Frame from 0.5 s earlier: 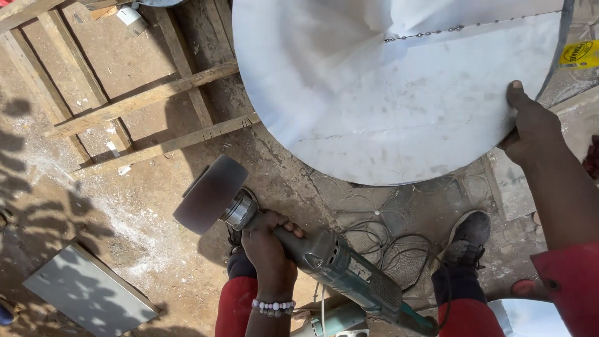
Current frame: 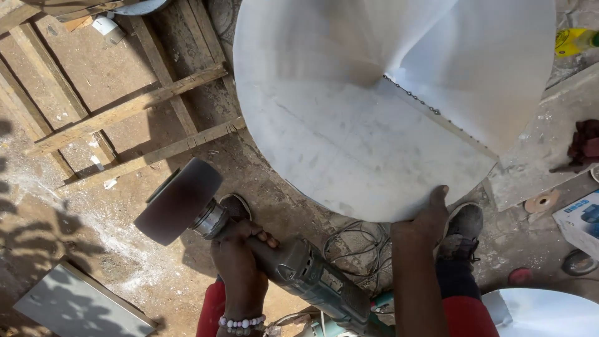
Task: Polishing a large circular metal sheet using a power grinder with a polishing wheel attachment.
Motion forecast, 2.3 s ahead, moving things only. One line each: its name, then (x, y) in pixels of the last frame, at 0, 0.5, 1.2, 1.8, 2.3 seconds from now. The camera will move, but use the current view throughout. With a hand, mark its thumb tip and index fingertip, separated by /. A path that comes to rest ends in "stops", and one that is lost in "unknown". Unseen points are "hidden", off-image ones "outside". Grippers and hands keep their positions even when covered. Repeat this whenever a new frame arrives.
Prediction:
large circular metal sheet: (388, 82) (355, 77) (343, 77) (367, 77) (379, 57)
green power grinder with polishing wheel: (281, 256) (289, 251) (309, 259) (280, 238) (297, 241)
left hand: (261, 232)/(259, 237) (267, 215)/(260, 219) (286, 226)/(277, 229) (256, 210)/(251, 218) (273, 211)/(262, 213)

